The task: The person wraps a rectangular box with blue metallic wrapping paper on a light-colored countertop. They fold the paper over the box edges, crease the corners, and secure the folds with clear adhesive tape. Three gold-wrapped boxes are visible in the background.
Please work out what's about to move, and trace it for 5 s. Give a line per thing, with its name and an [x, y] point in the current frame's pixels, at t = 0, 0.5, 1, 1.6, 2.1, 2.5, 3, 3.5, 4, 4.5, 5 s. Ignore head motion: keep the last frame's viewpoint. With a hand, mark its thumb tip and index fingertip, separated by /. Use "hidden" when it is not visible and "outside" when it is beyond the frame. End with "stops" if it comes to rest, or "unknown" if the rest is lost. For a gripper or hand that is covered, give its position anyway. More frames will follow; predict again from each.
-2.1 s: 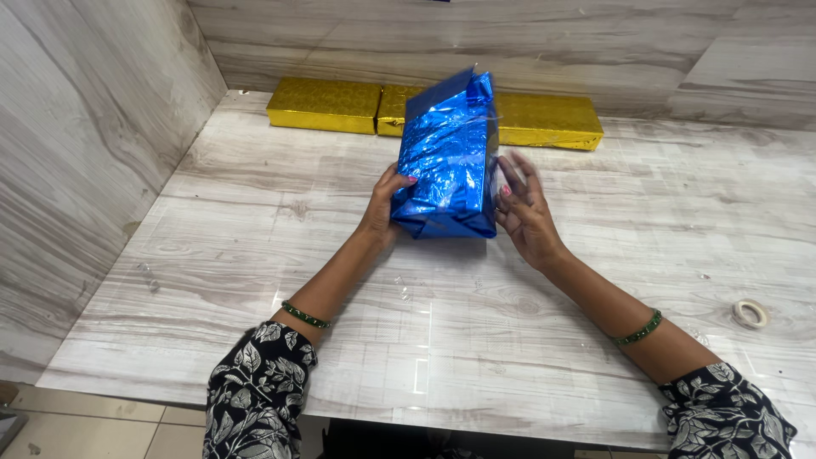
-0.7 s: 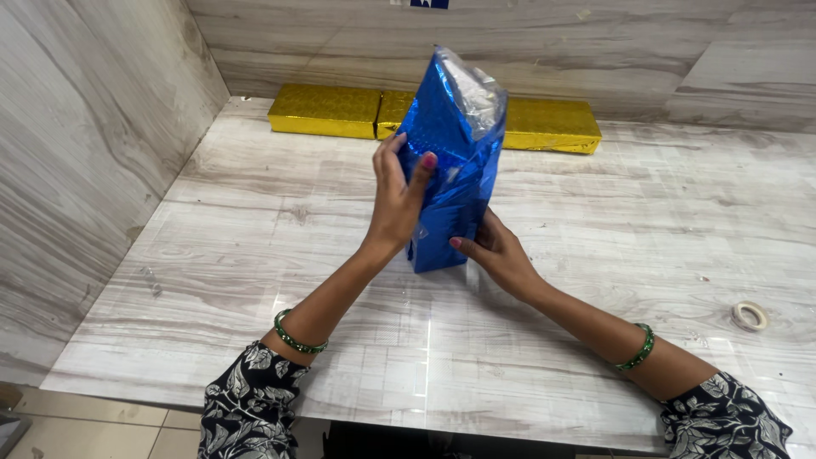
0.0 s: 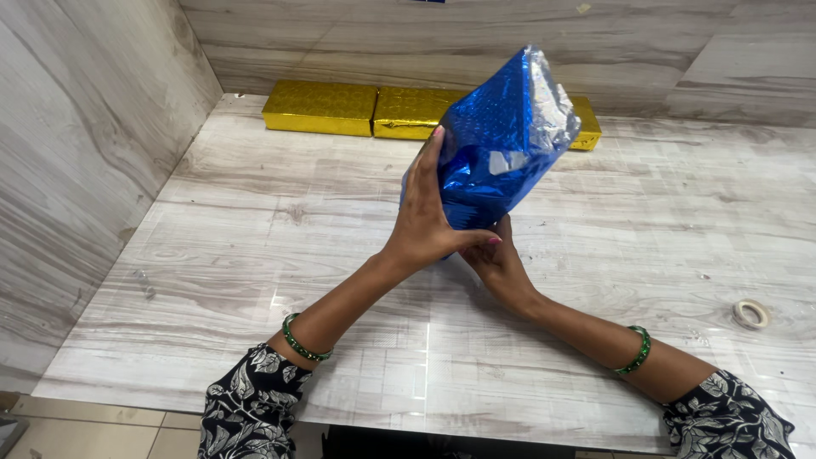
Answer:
box wrapped in blue metallic paper: [482, 156] [489, 131] [501, 157] [446, 187] [440, 186] [438, 185] [431, 182] [435, 181] stops
left hand: [497, 244]/[436, 134] [493, 189]/[444, 98] [460, 212]/[479, 127] [391, 200]/[436, 191] [418, 227]/[420, 203] [391, 190]/[380, 167] [426, 253]/[398, 187] [402, 242]/[398, 239] [424, 210]/[385, 188] [411, 212]/[386, 189] [417, 231]/[402, 207]
right hand: [466, 245]/[484, 201] [476, 222]/[493, 166] [464, 245]/[468, 190] [447, 318]/[432, 313] [547, 185]/[533, 198] [508, 180]/[481, 162] [453, 265]/[458, 185] [465, 240]/[443, 224] [449, 250]/[434, 229] [442, 232]/[432, 204] [435, 236]/[416, 209]

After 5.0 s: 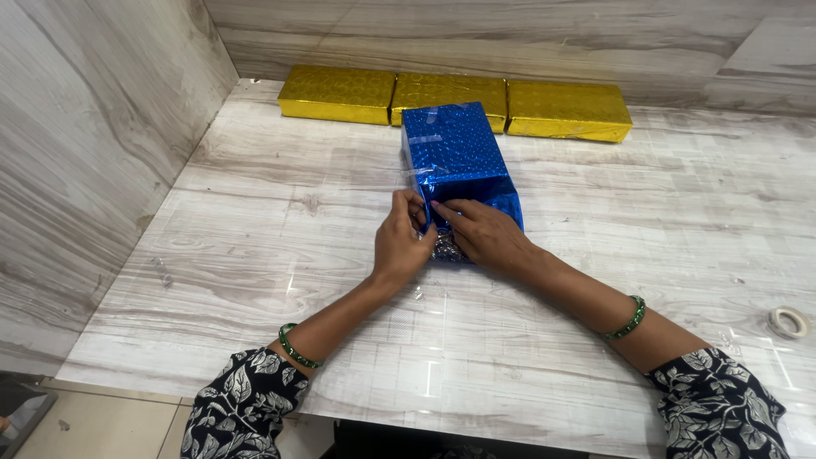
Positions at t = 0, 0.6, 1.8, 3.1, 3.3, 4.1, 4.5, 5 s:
left hand: [435, 226]/[421, 201] [459, 239]/[464, 230] [448, 202]/[453, 162] [469, 192]/[483, 173] [473, 200]/[489, 186] [476, 201]/[488, 187] [474, 196]/[507, 176] [472, 190]/[500, 165]
right hand: [453, 232]/[435, 204] [459, 221]/[442, 213] [499, 172]/[503, 173] [501, 206]/[521, 191] [503, 210]/[516, 201] [489, 231]/[493, 216] [500, 211]/[527, 191] [499, 215]/[497, 203]

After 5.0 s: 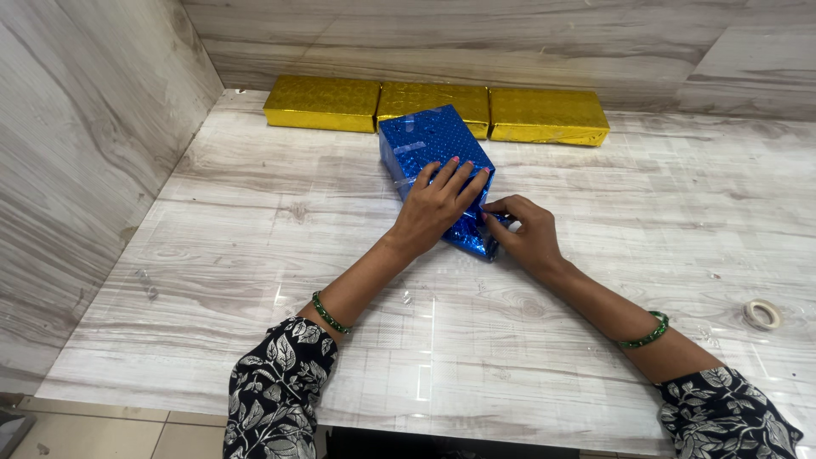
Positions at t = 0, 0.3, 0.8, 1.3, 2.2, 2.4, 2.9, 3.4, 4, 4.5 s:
left hand: [460, 195]/[486, 170] [466, 194]/[482, 169] [455, 188]/[472, 172] [462, 188]/[469, 175] [457, 183]/[469, 173] [458, 185]/[468, 175] [458, 189]/[467, 177] [457, 187]/[465, 179] [453, 194]/[467, 175] [451, 192]/[464, 144]
right hand: [486, 219]/[484, 208] [473, 229]/[464, 210] [476, 226]/[462, 212] [460, 241]/[443, 225] [474, 248]/[467, 238] [475, 256]/[467, 248] [476, 250]/[460, 214] [472, 250]/[461, 231] [471, 211]/[462, 209] [463, 173]/[467, 165]

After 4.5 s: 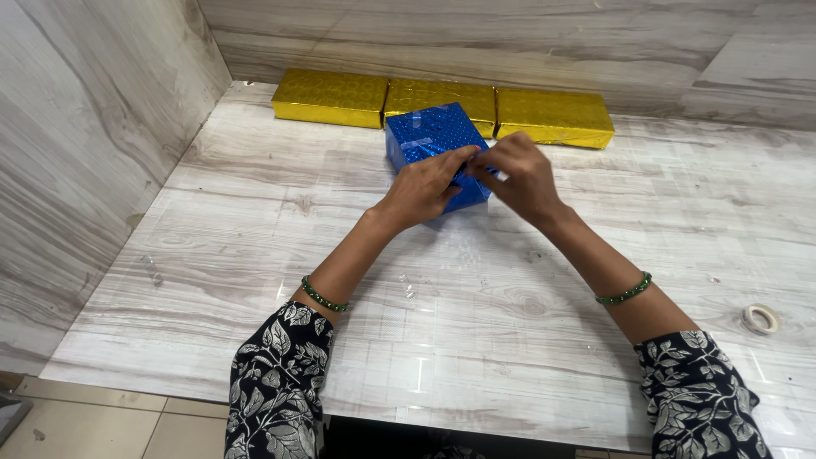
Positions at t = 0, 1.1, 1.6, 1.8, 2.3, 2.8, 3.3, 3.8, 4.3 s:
left hand: [459, 190]/[473, 141] [460, 177]/[453, 168] [456, 174]/[448, 158] stops
right hand: [472, 171]/[476, 162] [488, 172]/[494, 141] [471, 233]/[468, 229] [465, 227]/[461, 223] [462, 229]/[458, 223] [463, 231]/[460, 223] stops

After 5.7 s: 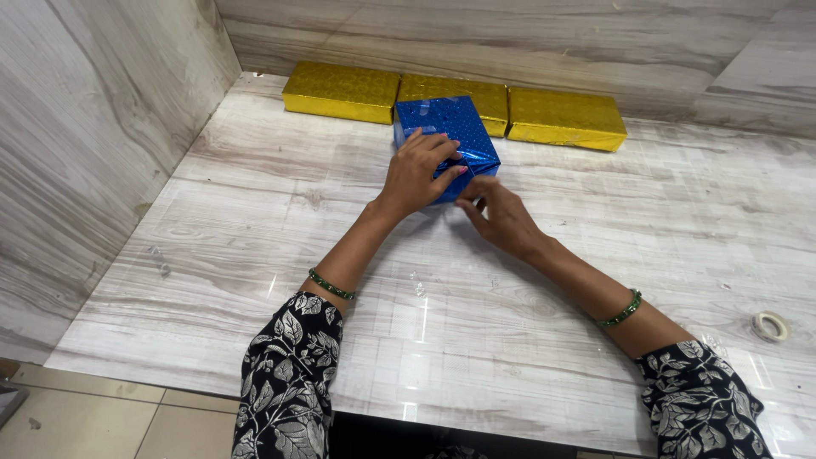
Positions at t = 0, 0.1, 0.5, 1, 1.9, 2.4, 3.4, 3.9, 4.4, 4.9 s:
strip of clear tape: [458, 203] [468, 185] [480, 161] [456, 175] [414, 198] [472, 136] [460, 152] stops
left hand: [464, 168]/[457, 148] [464, 170]/[458, 151] [464, 168]/[457, 149] [465, 168]/[456, 146] [454, 172]/[450, 149] [462, 166]/[454, 152] [459, 159]/[453, 137] [459, 158]/[454, 142] [454, 156]/[452, 131] [454, 155]/[452, 130]
right hand: [460, 201]/[474, 181] [471, 180]/[490, 159] [493, 154]/[512, 124] [413, 221]/[406, 204] [416, 182]/[416, 167] [479, 134]/[481, 104] [465, 162]/[462, 118] [463, 157]/[457, 117] [462, 154]/[454, 120] [462, 157]/[452, 122]

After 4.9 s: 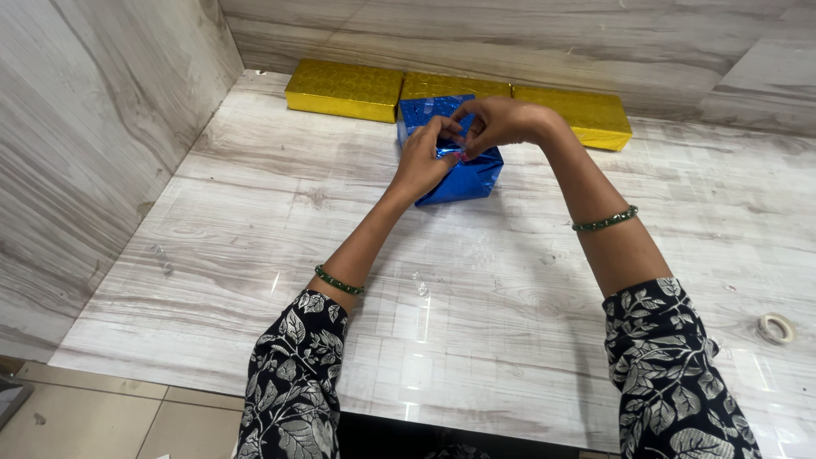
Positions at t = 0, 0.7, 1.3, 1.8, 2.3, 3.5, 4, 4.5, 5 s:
box wrapped in blue metallic paper: [450, 148] [451, 150] [452, 148] [451, 145] [451, 146] [456, 150] [446, 147] [449, 147] [494, 164]
strip of clear tape: [462, 150] [465, 152] [466, 146] [467, 143] [468, 150] [474, 156] [456, 147] [458, 147] [529, 156]
left hand: [458, 157]/[457, 132] [460, 173]/[463, 159] [456, 174]/[462, 167] [456, 171]/[459, 169] [458, 171]/[452, 132] [464, 174]/[464, 151] [432, 150]/[427, 119] [428, 126]/[415, 130] [501, 179]/[465, 174]
right hand: [467, 159]/[457, 124] [468, 162]/[455, 121] [466, 144]/[470, 139] [468, 137]/[473, 124] [494, 143]/[479, 136] [515, 217]/[495, 208] [458, 224]/[460, 217] [493, 159]/[491, 143] [560, 140]/[536, 139]

